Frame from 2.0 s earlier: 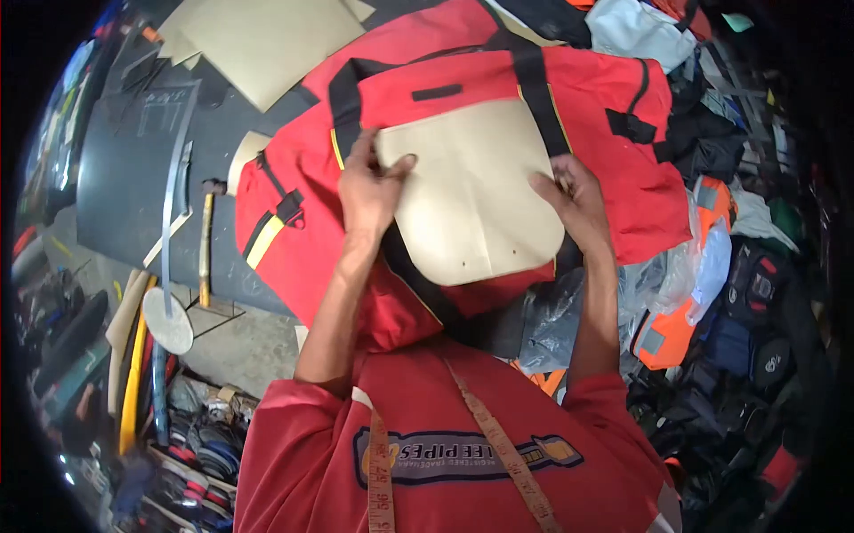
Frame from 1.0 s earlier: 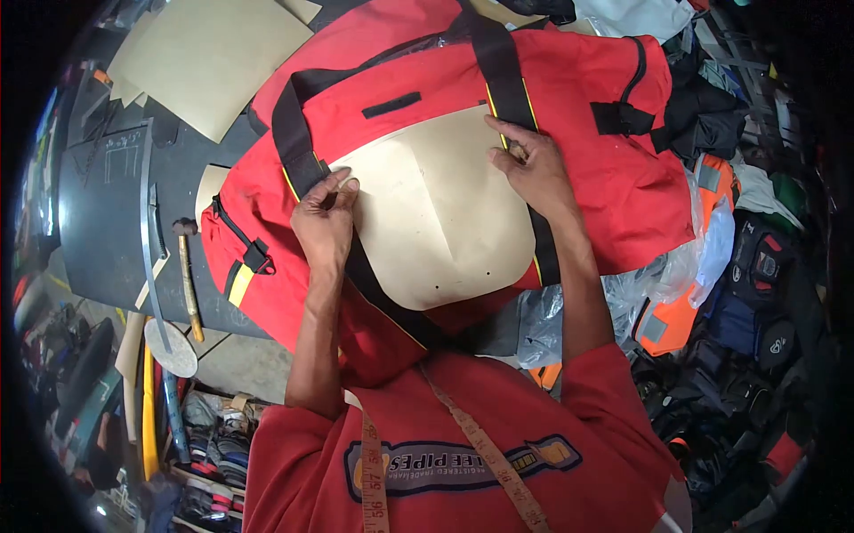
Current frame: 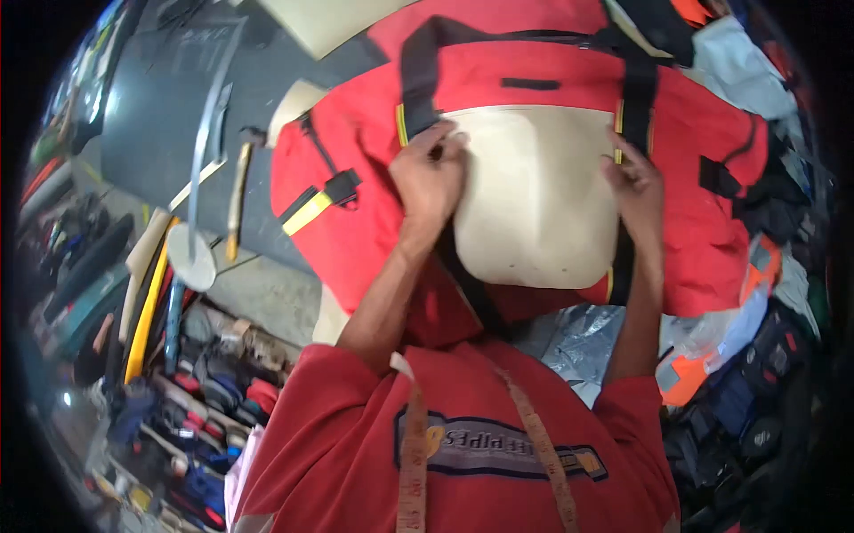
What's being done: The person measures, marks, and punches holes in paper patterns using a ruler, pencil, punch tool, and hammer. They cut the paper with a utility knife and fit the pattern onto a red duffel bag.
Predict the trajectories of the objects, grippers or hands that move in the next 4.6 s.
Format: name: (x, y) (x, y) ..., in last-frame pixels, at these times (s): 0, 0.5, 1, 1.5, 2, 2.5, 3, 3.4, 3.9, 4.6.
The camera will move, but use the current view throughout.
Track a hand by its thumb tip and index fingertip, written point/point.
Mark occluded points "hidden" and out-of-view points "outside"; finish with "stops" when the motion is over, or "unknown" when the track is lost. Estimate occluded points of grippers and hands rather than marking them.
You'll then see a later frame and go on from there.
rounded paper pattern: (534, 197) (557, 191) (536, 196) (535, 197) (545, 199) (575, 344) (527, 370) (191, 374) (165, 49) hidden
short pencil: (625, 171) (621, 169) (625, 169) (623, 165) hidden hidden hidden hidden hidden (514, 391)
left hand: (457, 139)/(446, 130) (458, 135)/(447, 126) (458, 134)/(434, 136) (459, 129)/(433, 134) (458, 128)/(437, 132) (571, 285)/(556, 212) (497, 400)/(500, 353) (220, 297)/(207, 268) (173, 64)/(175, 54) (220, 125)/(234, 115)
right hand: (601, 164)/(605, 130) (603, 162)/(607, 131) (603, 164)/(603, 129) (604, 161)/(606, 126) (603, 160)/(611, 125) (622, 323)/(633, 281) (585, 347)/(593, 328) (395, 357)/(405, 325) (320, 291)/(337, 272) (510, 363)/(529, 354)

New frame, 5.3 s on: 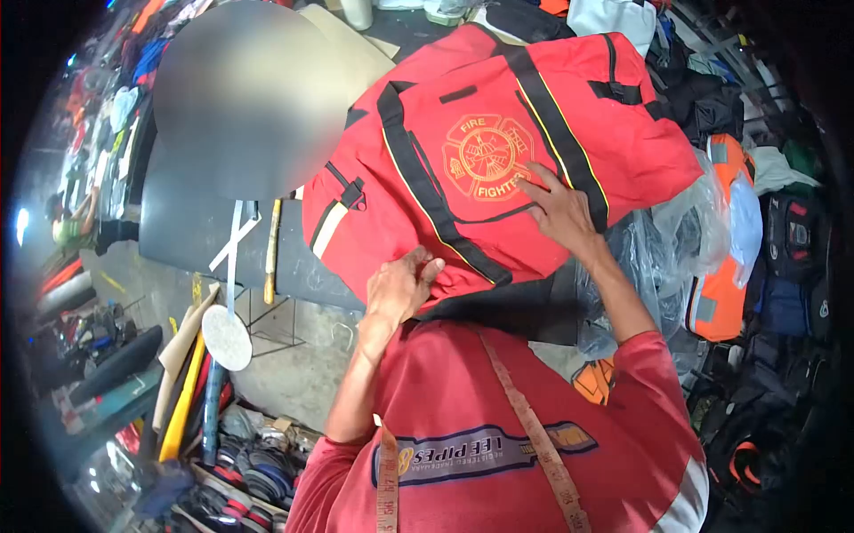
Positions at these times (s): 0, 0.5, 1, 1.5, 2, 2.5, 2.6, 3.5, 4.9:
red duffel bag: (480, 160) (488, 165) (490, 162) (501, 169) (499, 172) (493, 165) (493, 163) (496, 157) (457, 173)
short pencil: hidden hidden (547, 149) (542, 180) (536, 210) (530, 239) (529, 240) hidden hidden
left hand: (441, 259)/(424, 261) (427, 279)/(415, 283) (498, 211)/(474, 189) (510, 177)/(509, 184) (354, 33)/(359, 36) (373, 20)/(376, 28) (376, 11)/(378, 20) (408, 16)/(408, 18) (244, 303)/(238, 294)
right hand: (535, 213)/(523, 186) (526, 184)/(530, 175) (538, 175)/(542, 162) (502, 194)/(519, 217) (513, 233)/(522, 252) (510, 232)/(517, 246) (509, 231)/(515, 244) (520, 200)/(531, 228) (409, 284)/(414, 278)

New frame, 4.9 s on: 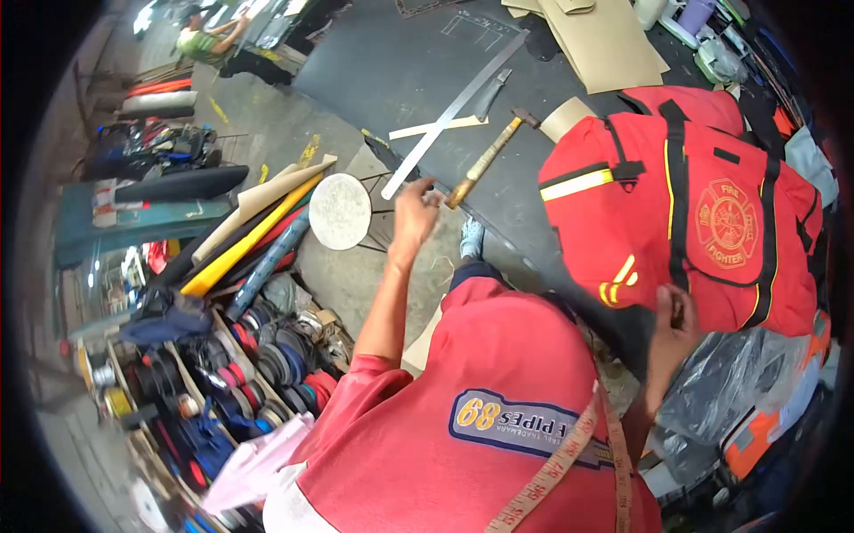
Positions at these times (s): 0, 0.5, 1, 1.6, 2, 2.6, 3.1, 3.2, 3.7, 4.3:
long steel ruler: (451, 113) (467, 103) (446, 68) (436, 76) stops
narrow paper strip: (438, 127) (438, 127) (438, 127) (457, 122) (457, 123) (428, 93) hidden hidden hidden hidden
left hand: (438, 194)/(431, 181) (409, 181)/(400, 166) (372, 116)/(369, 99) (430, 140)/(433, 130) (431, 142)/(435, 123) (427, 111)/(428, 103) (426, 86)/(436, 89) (437, 122)/(452, 124) (465, 183)/(496, 180) (393, 169)/(406, 146)
right hand: (666, 289)/(668, 287) (447, 183)/(453, 178) (492, 173)/(499, 178) (603, 214)/(614, 207) (529, 167)/(537, 164) (422, 97)/(424, 95) (459, 95)/(438, 82) (482, 123)/(465, 109) (550, 313)/(527, 307) (626, 392)/(617, 388)

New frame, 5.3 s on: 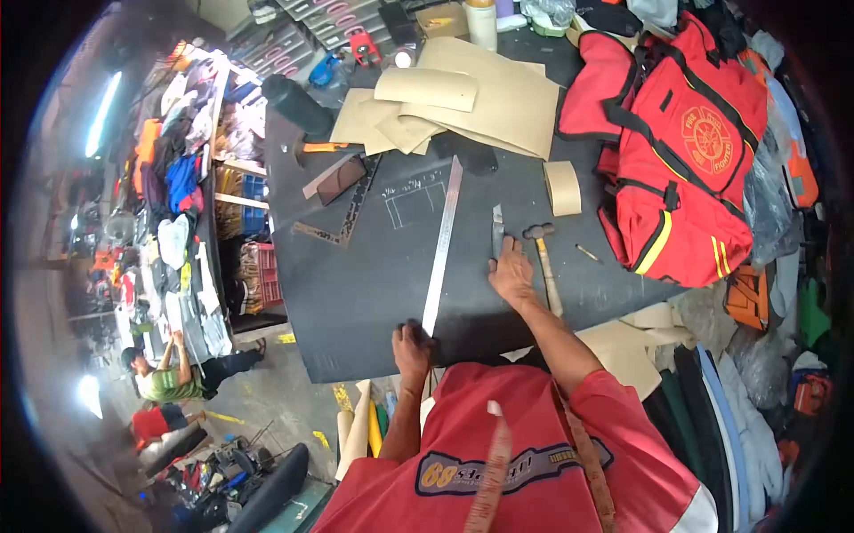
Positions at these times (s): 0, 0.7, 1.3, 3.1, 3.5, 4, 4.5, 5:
long steel ruler: (442, 253) (404, 242) (400, 134) hidden hidden hidden hidden hidden
utility knife: (498, 233) (538, 321) (543, 347) (535, 382) (554, 390) (556, 389) (584, 443) (615, 510)
large tan paper sheet: (627, 349) (627, 349) (627, 349) (627, 349) (615, 379) (612, 389) (648, 429) (621, 506)
left hand: (427, 341)/(416, 328) (363, 278)/(352, 289) (370, 159)/(354, 165) (575, 342)/(579, 339) (610, 325)/(621, 318) (626, 361)/(627, 358) (659, 394)/(663, 388) (653, 450)/(674, 439)
right hand: (491, 264)/(507, 244) (531, 331)/(540, 328) (537, 357)/(542, 355) (533, 397)/(532, 390) (557, 395)/(557, 393) (563, 387)/(559, 388) (599, 441)/(600, 422) (616, 501)/(625, 500)

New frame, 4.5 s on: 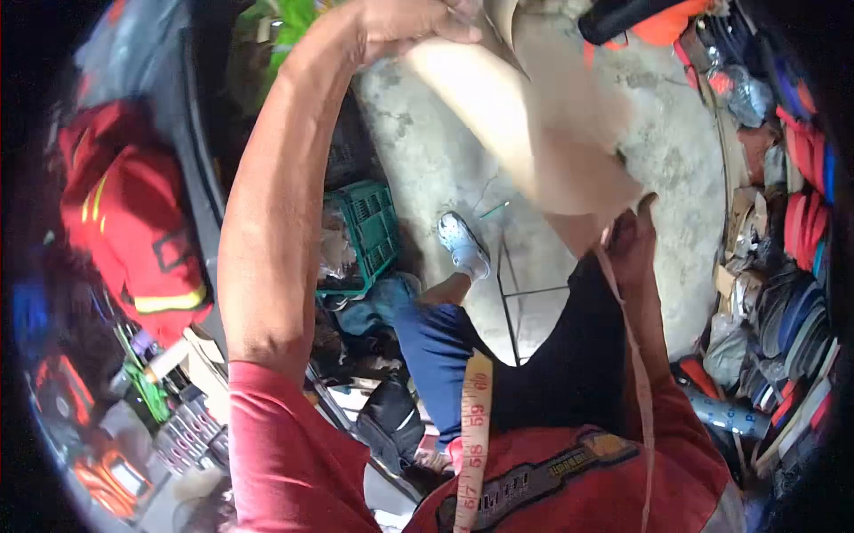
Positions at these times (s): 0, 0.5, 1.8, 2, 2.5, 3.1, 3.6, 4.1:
utility knife: (645, 244) hidden (589, 500) (556, 505) (410, 503) (346, 466) (304, 457) (354, 474)
large tan paper sheet: (527, 120) (705, 116) (407, 513) (421, 474) (350, 509) (326, 488) (324, 446) (335, 445)
left hand: (465, 38)/(461, 20) (489, 360)/outside (305, 493)/(292, 470) (329, 487)/(315, 469) (275, 497)/(263, 489) (268, 482)/(248, 483) (363, 471)/(336, 464) (385, 474)/(340, 467)

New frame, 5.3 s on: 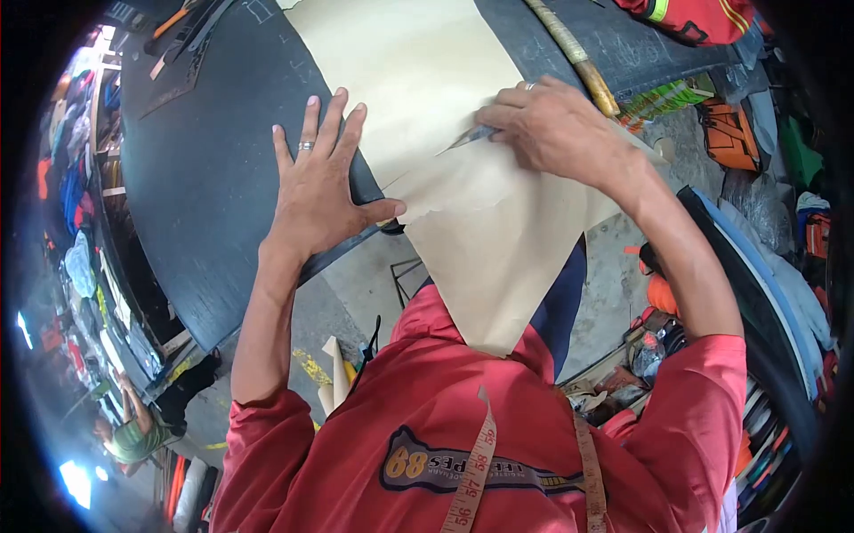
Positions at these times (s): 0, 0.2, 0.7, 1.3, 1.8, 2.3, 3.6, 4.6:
utility knife: (470, 137) (507, 118) (603, 87) (554, 270) (765, 296) (281, 66) (463, 27) outside
large tan paper sheet: (414, 93) (416, 85) (422, 74) (406, 44) (332, 125) (339, 135) (340, 138) (349, 144)
pointed tan paper offcut: hidden hidden (503, 227) (593, 190) (643, 219) hidden (611, 204) (611, 204)
L-shaped tan paper offcut: hidden hidden hidden hidden hidden hidden (285, 2) outside
left hand: (396, 208)/(360, 107) (389, 210)/(360, 105) (387, 212)/(361, 108) (381, 166)/(367, 108) (280, 224)/(288, 187) (326, 122)/(297, 95) (330, 117)/(304, 80) (331, 121)/(305, 81)
right hand: (505, 134)/(488, 119) (538, 118)/(524, 100) (631, 102)/(619, 81) (563, 279)/(573, 255) (750, 280)/(762, 296) (303, 65)/(315, 52) (480, 31)/(484, 21) (543, 9)/outside

